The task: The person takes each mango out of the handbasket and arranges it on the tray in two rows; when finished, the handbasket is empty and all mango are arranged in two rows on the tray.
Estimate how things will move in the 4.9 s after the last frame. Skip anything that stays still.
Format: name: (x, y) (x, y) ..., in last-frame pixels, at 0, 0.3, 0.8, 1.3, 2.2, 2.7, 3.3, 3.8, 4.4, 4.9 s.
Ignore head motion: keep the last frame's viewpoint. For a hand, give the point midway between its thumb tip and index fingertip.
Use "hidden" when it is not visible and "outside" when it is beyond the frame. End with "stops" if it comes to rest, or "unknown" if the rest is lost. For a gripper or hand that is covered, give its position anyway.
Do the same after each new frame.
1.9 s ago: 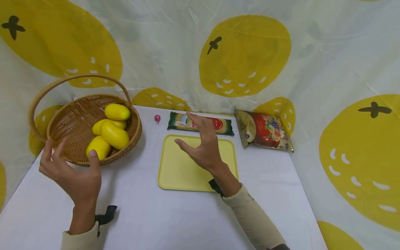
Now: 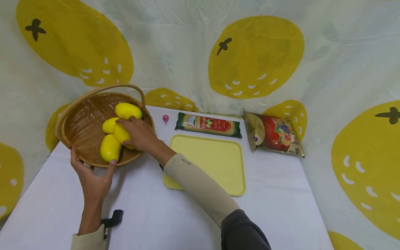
yellow mango: (124, 135) (124, 135) (121, 130) (131, 120) (173, 121) (184, 136) (184, 139) (188, 139) stops
right hand: (122, 133) (121, 133) (118, 128) (130, 118) (171, 121) (184, 136) (186, 139) (175, 126) (144, 116) (126, 115)

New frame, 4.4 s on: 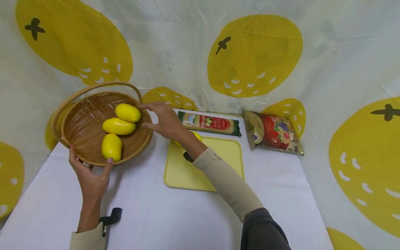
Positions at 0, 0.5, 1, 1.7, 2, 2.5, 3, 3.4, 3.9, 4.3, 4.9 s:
yellow mango: (128, 112) (128, 114) (127, 113) (124, 114) (121, 112) (125, 110) (140, 114) (162, 120) (191, 128) (211, 134) (222, 141)
right hand: (143, 116) (125, 115) (122, 111) (124, 112) (121, 111) (126, 111) (142, 117) (164, 123) (193, 130) (214, 134) (225, 142)

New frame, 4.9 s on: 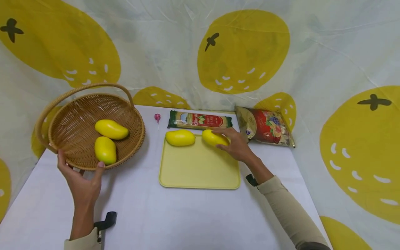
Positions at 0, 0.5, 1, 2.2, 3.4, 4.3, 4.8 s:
right hand: (218, 139) (217, 141) (216, 140) (139, 127) (103, 125) (109, 128) (105, 125)

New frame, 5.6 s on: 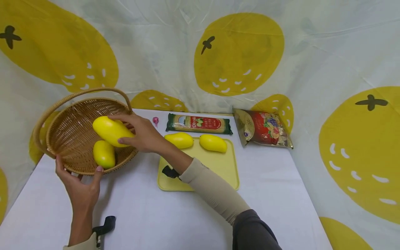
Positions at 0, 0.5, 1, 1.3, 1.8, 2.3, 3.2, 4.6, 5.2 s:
yellow mango: (113, 131) (139, 132) (165, 142) (174, 150) (178, 161) (179, 160) hidden (180, 159) (180, 159)
right hand: (115, 129) (144, 130) (169, 141) (179, 149) (183, 159) (184, 158) (145, 139) (96, 142) (96, 151)

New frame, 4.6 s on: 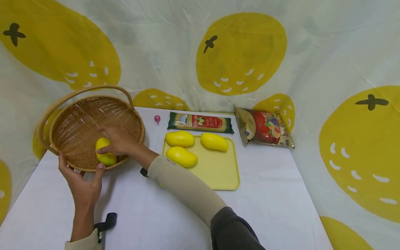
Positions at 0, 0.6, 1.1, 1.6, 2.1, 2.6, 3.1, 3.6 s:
yellow mango: (106, 151) (106, 152) (103, 151) (99, 140) (108, 132) (126, 130) (151, 135) (183, 140)
left hand: (85, 158) (85, 157) (84, 158) (85, 157) (85, 157) (84, 156) (81, 154) (77, 151)
right hand: (98, 140) (98, 149) (95, 148) (94, 138) (105, 131) (125, 131) (152, 136) (186, 141)

